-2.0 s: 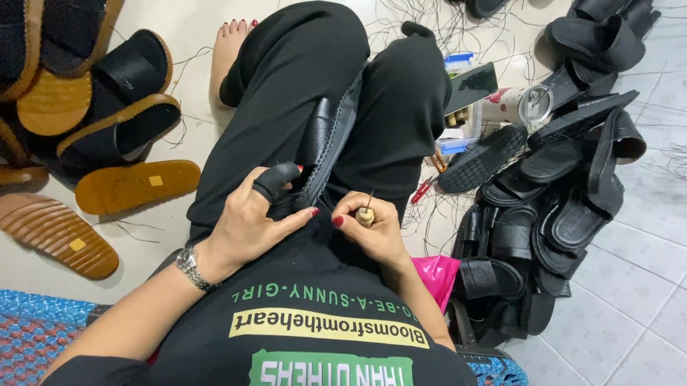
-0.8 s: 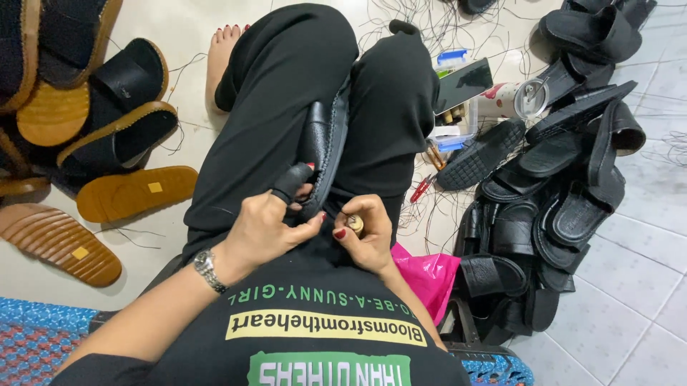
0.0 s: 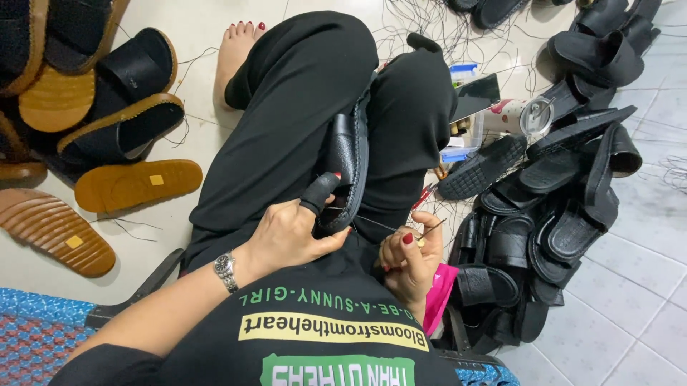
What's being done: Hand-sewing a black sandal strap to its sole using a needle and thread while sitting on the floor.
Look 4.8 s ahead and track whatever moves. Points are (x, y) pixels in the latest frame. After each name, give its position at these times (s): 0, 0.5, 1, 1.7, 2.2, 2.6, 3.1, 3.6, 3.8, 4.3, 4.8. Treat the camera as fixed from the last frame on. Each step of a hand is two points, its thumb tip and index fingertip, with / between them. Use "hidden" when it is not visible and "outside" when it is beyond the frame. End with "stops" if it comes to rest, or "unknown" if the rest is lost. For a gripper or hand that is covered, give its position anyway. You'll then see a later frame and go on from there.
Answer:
black slide sandal: (346, 159) (347, 154) (347, 154) (340, 144) (340, 144) (340, 142) (340, 148) (336, 149) (339, 150) stops
wooden-handled stitching awl: (416, 240) hidden hidden hidden hidden hidden (333, 210) (350, 217) (356, 219) (372, 226) (382, 223)
black sewing thread: (378, 224) (373, 212) (310, 206) hidden hidden hidden hidden hidden hidden hidden hidden
left hand: (349, 227)/(335, 190) (278, 192)/(283, 156) (330, 236)/(295, 172) (318, 213)/(283, 229) (314, 214)/(281, 228) (303, 219)/(274, 220) (298, 201)/(301, 184) (306, 209)/(287, 214) (309, 204)/(294, 204) (309, 205)/(299, 198) (317, 208)/(304, 190)
right hand: (408, 236)/(421, 219) (418, 246)/(420, 219) (357, 231)/(348, 205) (332, 215)/(333, 185) (328, 214)/(329, 185) (329, 208)/(320, 181) (327, 213)/(330, 186) (358, 242)/(343, 216) (365, 247)/(350, 229) (348, 221)/(350, 221) (365, 222)/(360, 217)

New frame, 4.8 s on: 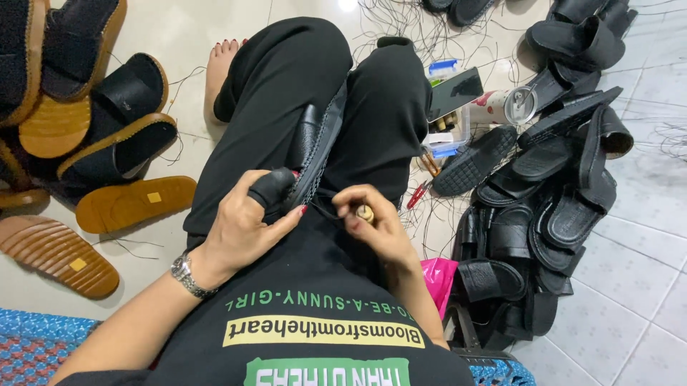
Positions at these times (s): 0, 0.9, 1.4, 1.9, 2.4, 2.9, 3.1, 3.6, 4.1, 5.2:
black slide sandal: (318, 145) (319, 143) (327, 142) (326, 141) (327, 143) (325, 143) (324, 144) (324, 149) (292, 153) (291, 190)
wooden-handled stitching awl: (364, 213) (354, 216) (380, 229) (372, 223) (378, 212) (357, 210) (360, 215) (366, 227) (546, 289) hidden
red thread snips: (416, 195) (416, 195) (416, 195) (416, 195) (416, 195) (416, 195) (416, 195) (416, 195) (416, 195) (431, 193)
black sewing thread: hidden (329, 208) (335, 212) (342, 216) (346, 205) (349, 201) (351, 198) (421, 216) (532, 244) (361, 123)
left hand: (299, 203)/(284, 186) (305, 204)/(290, 165) (333, 213)/(333, 188) (330, 204)/(335, 199) (321, 203)/(326, 176) (319, 201)/(322, 170) (323, 211)/(323, 175) (323, 204)/(316, 159) (285, 205)/(271, 150) (235, 204)/(228, 154)
right hand: (347, 213)/(343, 210) (356, 221)/(350, 218) (360, 226)/(360, 206) (346, 221)/(347, 219) (358, 217)/(371, 191) (356, 218)/(350, 209) (374, 220)/(368, 203) (351, 221)/(364, 200) (584, 285)/(604, 276) (426, 199)/(432, 195)

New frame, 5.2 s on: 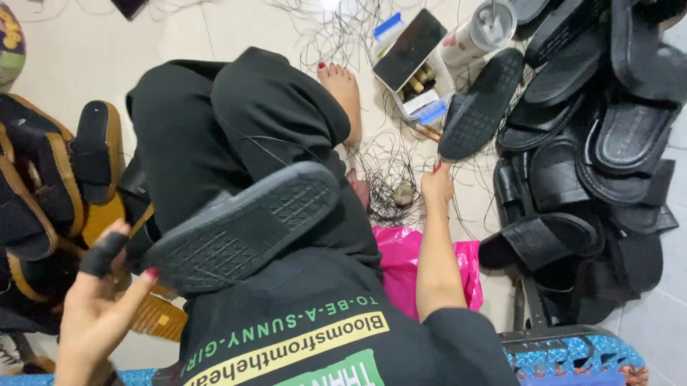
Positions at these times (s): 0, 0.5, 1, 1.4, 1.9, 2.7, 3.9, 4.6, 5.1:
black slide sandal: (242, 228) (250, 235) (230, 233) (230, 233) (230, 233) (209, 243) (196, 250) (214, 245) (229, 240)
red thread snips: (437, 165) (385, 198) (353, 228) (339, 220) (371, 213) (171, 246) (137, 246) (152, 226) (157, 224)
black sewing thread: (268, 145) (275, 194) (285, 267) (293, 277) (223, 296) (151, 316) (111, 270) (123, 225) (139, 248)
left hand: (152, 271)/(133, 231) (306, 213)/(321, 149) (219, 345)/(245, 321) (244, 376)/(270, 365) (129, 295)/(100, 265) (147, 271)/(155, 265) (111, 256)/(113, 275) (65, 266)/(71, 282) (62, 287)/(66, 309)
right hand: (432, 173)/(440, 167) (378, 199)/(370, 185) (350, 228)/(352, 209) (335, 222)/(344, 207) (375, 218)/(374, 201) (194, 240)/(174, 230) (151, 239)/(159, 234) (173, 222)/(170, 214) (174, 216)/(177, 214)

